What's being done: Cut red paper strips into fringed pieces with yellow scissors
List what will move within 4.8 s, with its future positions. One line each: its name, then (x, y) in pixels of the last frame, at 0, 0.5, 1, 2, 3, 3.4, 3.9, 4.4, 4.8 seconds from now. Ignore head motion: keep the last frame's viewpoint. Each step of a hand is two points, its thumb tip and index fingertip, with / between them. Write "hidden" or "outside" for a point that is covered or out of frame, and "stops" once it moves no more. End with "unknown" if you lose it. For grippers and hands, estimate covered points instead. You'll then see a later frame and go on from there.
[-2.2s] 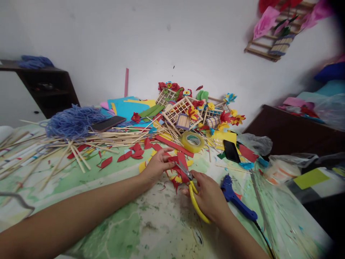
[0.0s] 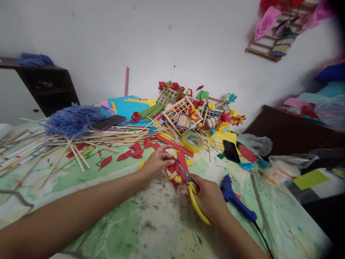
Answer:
yellow-handled scissors: (190, 183) (194, 179) (196, 177) (196, 181) stops
small fringed red paper piece: (174, 161) (183, 170) (185, 181) (174, 163) stops
left hand: (176, 161)/(172, 147) (182, 172)/(179, 155) (187, 191)/(186, 165) (179, 165)/(176, 147) (179, 165)/(176, 147) (178, 163)/(174, 145) (176, 160)/(173, 143) (178, 166)/(176, 146) (178, 164)/(175, 146)
right hand: (187, 188)/(189, 185) (189, 183)/(188, 178) (187, 187)/(186, 176) (192, 188)/(193, 172) (191, 188)/(191, 175) stops

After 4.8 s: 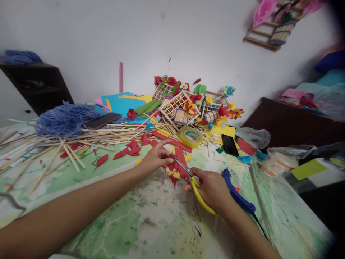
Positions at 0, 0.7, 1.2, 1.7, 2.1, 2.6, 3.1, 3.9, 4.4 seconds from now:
small fringed red paper piece: (171, 157) (172, 155) (171, 157) (171, 158) (171, 158) (171, 157) (180, 174) (172, 159) (171, 159)
left hand: (175, 160)/(172, 142) (176, 159)/(172, 142) (175, 159)/(170, 141) (175, 161)/(171, 144) (175, 161)/(171, 143) (175, 160)/(170, 143) (183, 182)/(182, 157) (177, 164)/(174, 147) (178, 164)/(175, 147)
right hand: (189, 183)/(190, 173) (189, 180)/(192, 174) (188, 184)/(190, 169) (187, 184)/(189, 171) (187, 183)/(189, 172) (187, 182)/(189, 174) (187, 179)/(186, 170) (192, 181)/(195, 164) (189, 187)/(189, 167)

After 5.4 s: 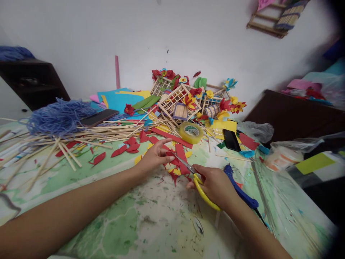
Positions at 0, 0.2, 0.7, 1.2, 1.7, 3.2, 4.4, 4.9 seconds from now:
yellow-handled scissors: (195, 174) (195, 174) (194, 175) (194, 175) (194, 177) (194, 177) (199, 168) (200, 164)
small fringed red paper piece: (170, 154) (170, 153) (172, 157) (172, 158) (172, 156) (172, 156) (154, 133) hidden
left hand: (175, 157)/(171, 140) (174, 156)/(171, 139) (178, 161)/(176, 141) (178, 165)/(177, 143) (178, 164)/(177, 144) (177, 168)/(178, 146) (159, 137)/(157, 137) (170, 160)/(177, 155)
right hand: (191, 180)/(191, 171) (191, 179)/(192, 171) (190, 183)/(190, 167) (190, 184)/(188, 167) (190, 183)/(189, 169) (191, 183)/(190, 169) (198, 172)/(200, 164) (204, 169)/(204, 157)

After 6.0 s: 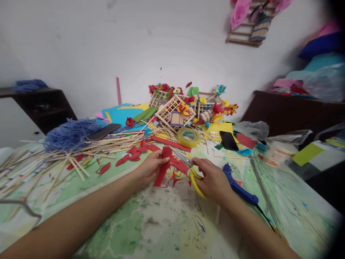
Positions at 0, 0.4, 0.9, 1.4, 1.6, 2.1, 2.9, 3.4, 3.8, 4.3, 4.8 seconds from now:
yellow-handled scissors: (191, 168) (192, 171) (191, 174) (190, 176) (190, 175) (190, 175) (190, 175) (190, 176) (193, 171) (188, 176) (194, 168)
left hand: (173, 159)/(171, 154) (171, 157)/(168, 146) (170, 156)/(166, 143) (171, 159)/(165, 142) (171, 159)/(166, 142) (171, 159)/(162, 141) (172, 162)/(163, 143) (171, 162)/(164, 142) (170, 161)/(168, 151) (169, 154)/(166, 157) (171, 157)/(168, 157)
right hand: (192, 175)/(191, 161) (189, 181)/(191, 166) (188, 182)/(189, 167) (188, 184)/(186, 169) (187, 184)/(186, 172) (188, 184)/(187, 173) (187, 183)/(187, 174) (188, 181)/(187, 170) (191, 177)/(191, 166) (190, 183)/(187, 171) (199, 174)/(199, 164)

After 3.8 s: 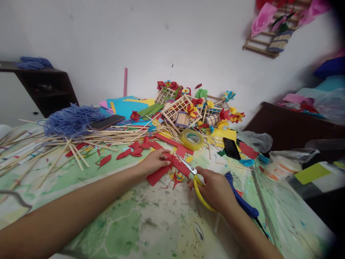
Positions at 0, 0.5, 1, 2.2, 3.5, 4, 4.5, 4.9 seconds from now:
small folded red paper piece: hidden hidden (174, 158) (185, 177) (188, 179) stops
left hand: (173, 162)/(172, 152) (174, 155)/(170, 158) (175, 159)/(172, 157) (185, 182)/(184, 181) (189, 182)/(191, 187) (192, 185)/(187, 191) (189, 181)/(190, 189) (185, 184)/(181, 191)
right hand: (194, 182)/(194, 170) (191, 187)/(189, 174) (201, 180)/(202, 168) (189, 183)/(185, 185) (188, 180)/(189, 179) (186, 182)/(188, 185) (188, 181)/(191, 187) (187, 181)/(190, 189)

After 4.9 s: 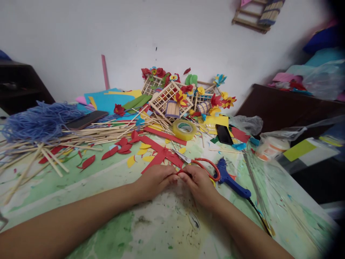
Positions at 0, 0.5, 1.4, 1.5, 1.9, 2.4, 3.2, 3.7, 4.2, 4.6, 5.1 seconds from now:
yellow-handled scissors: (191, 163) (191, 163) (191, 163) (191, 163) (184, 168) (190, 164) (185, 173) stops
small folded red paper piece: (181, 172) (180, 166) (176, 163) (175, 164) (167, 156) (161, 151) (162, 152) (164, 154) (162, 154) (163, 152) (159, 149)
left hand: (177, 176)/(174, 184) (176, 164)/(172, 173) (171, 166)/(173, 157) (171, 171)/(174, 157) (170, 158)/(168, 155) (165, 152)/(161, 146) (168, 157)/(163, 143) (170, 159)/(165, 144) (169, 159)/(165, 143) (169, 157)/(165, 142) (164, 150)/(160, 137)
right hand: (179, 173)/(183, 181) (183, 167)/(186, 177) (179, 160)/(183, 172) (179, 160)/(183, 172) (185, 165)/(185, 166) (200, 174)/(197, 158) (187, 180)/(187, 165) (185, 184)/(186, 167) (185, 184)/(186, 170) (186, 182)/(186, 171) (185, 182)/(186, 173)

